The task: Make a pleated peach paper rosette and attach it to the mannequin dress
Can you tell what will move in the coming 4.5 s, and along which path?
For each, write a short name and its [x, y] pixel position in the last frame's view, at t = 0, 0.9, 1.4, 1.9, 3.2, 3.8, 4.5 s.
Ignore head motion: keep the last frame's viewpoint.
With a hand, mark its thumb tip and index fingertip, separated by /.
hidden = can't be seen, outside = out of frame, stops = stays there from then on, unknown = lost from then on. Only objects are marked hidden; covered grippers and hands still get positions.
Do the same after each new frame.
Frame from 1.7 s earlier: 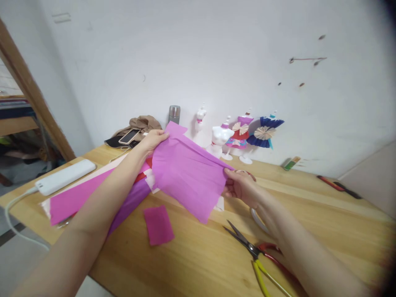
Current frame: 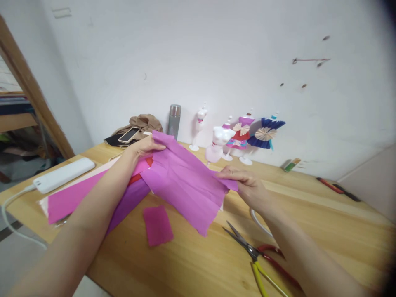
left hand: [167, 150]/[169, 144] [164, 156]/[167, 153] [162, 158]/[165, 153] [163, 156]/[165, 152] [164, 149]/[165, 146] [164, 148]/[168, 145] [168, 159]/[169, 155]
right hand: [221, 178]/[215, 181] [224, 182]/[215, 182] [225, 184]/[215, 186] [226, 185]/[216, 187] [222, 185]/[220, 185] [223, 182]/[221, 185] [223, 180]/[223, 173]

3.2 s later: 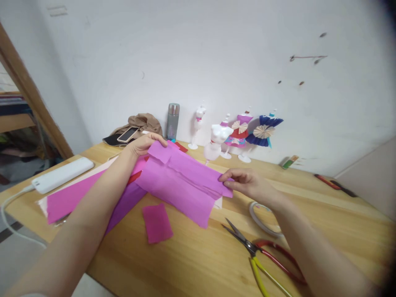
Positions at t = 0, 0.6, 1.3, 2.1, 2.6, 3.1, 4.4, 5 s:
purple crepe paper sheet: [183, 183] [185, 184] [190, 185] [188, 178] [188, 177] [188, 177] [190, 178] [203, 166]
left hand: [163, 148]/[164, 145] [163, 147]/[166, 144] [167, 158]/[168, 154] [172, 141]/[168, 140] [172, 141]/[169, 140] [172, 141]/[168, 141] [175, 142]/[170, 142] [174, 133]/[170, 133]
right hand: [220, 182]/[219, 183] [221, 180]/[220, 183] [221, 178]/[221, 171] [223, 173]/[226, 171] [223, 172]/[226, 179] [223, 171]/[226, 178] [221, 168]/[228, 178] [243, 158]/[248, 156]

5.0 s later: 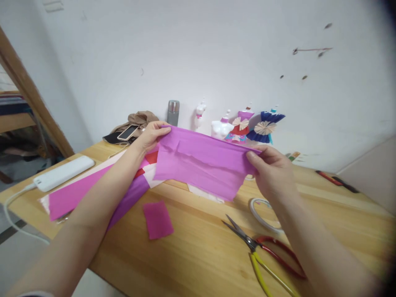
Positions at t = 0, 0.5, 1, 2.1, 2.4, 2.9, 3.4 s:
purple crepe paper sheet: [203, 163] [206, 152] [203, 150] [169, 162] [163, 134] [143, 113] [136, 151]
left hand: [174, 131]/[170, 130] [176, 121]/[176, 122] [170, 120]/[170, 123] [165, 125]/[166, 126] [139, 101]/[140, 102] [114, 85]/[115, 88] [133, 112]/[131, 111]
right hand: [244, 154]/[249, 152] [252, 142]/[253, 137] [244, 139]/[248, 139] [200, 195]/[214, 199] [208, 177]/[208, 172] [201, 164]/[204, 169] [206, 160]/[207, 164]

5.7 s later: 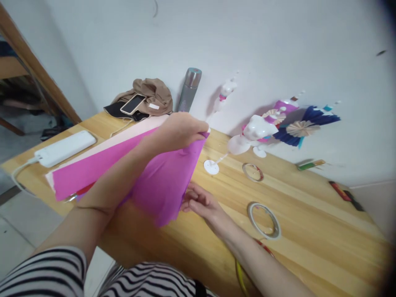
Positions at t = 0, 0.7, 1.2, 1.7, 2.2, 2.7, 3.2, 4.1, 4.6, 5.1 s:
purple crepe paper sheet: [168, 180] [150, 181] [181, 196] [187, 194] [184, 178] [180, 188] [181, 178] [180, 189] hidden hidden
scissors with red and yellow handles: [241, 268] [241, 268] [241, 268] [241, 268] [241, 268] [241, 268] [242, 257] [244, 236] [232, 207] [237, 208]
left hand: [198, 135]/[197, 139] [186, 117]/[181, 122] [196, 129]/[202, 119] [178, 147]/[176, 148] [178, 133]/[179, 135] [194, 176]/[194, 180] [201, 220]/[199, 220] [197, 159]/[197, 163] unknown
right hand: [189, 201]/[179, 186] [193, 188]/[184, 184] [194, 188]/[195, 190] [202, 190]/[202, 188] [201, 186]/[199, 186] [244, 226]/[243, 230] unknown

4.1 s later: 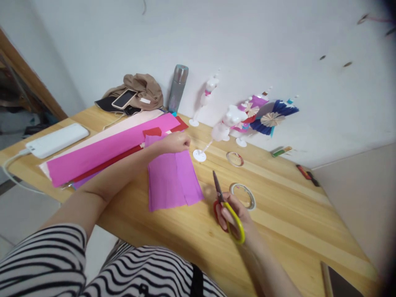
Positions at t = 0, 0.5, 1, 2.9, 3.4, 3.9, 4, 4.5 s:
purple crepe paper sheet: [172, 175] hidden hidden [156, 147] [166, 144] [171, 156] [172, 158] [172, 161]
scissors with red and yellow handles: [221, 198] [214, 182] [219, 184] [217, 185] [216, 185] [210, 183] [208, 182] [205, 182]
right hand: [220, 205]/[217, 202] [210, 187]/[214, 182] [215, 190]/[218, 182] [215, 191]/[215, 184] [215, 191]/[214, 183] [211, 190]/[213, 181] [210, 191]/[212, 181] [209, 191]/[208, 180]

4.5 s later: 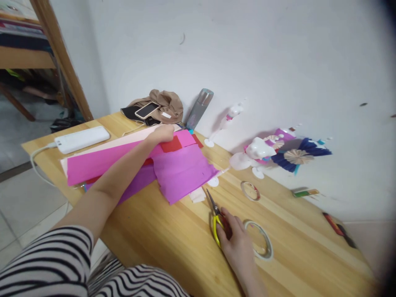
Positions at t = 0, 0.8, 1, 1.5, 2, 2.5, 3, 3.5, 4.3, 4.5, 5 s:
red crepe paper strip: [171, 145] [211, 161] [223, 174] [244, 167] [254, 160] [252, 169] [250, 180] [269, 153] [254, 158] stops
left hand: [176, 137]/[173, 134] [203, 141]/[210, 147] [214, 154]/[217, 154] [243, 159]/[238, 154] [241, 150]/[238, 146] [233, 142]/[225, 145] [249, 172]/[233, 170] [225, 126]/[221, 128] [222, 139]/[220, 136] [223, 135]/[221, 132] [219, 137]/[220, 135]
right hand: [218, 223]/[219, 208] [230, 222]/[231, 205] [244, 198]/[232, 175] [249, 169]/[249, 163] [260, 170]/[259, 175] [257, 174]/[261, 184] [248, 181]/[252, 189] [298, 173]/[300, 178] [293, 173]/[296, 176] [294, 173]/[297, 172] [303, 174]/[294, 173]

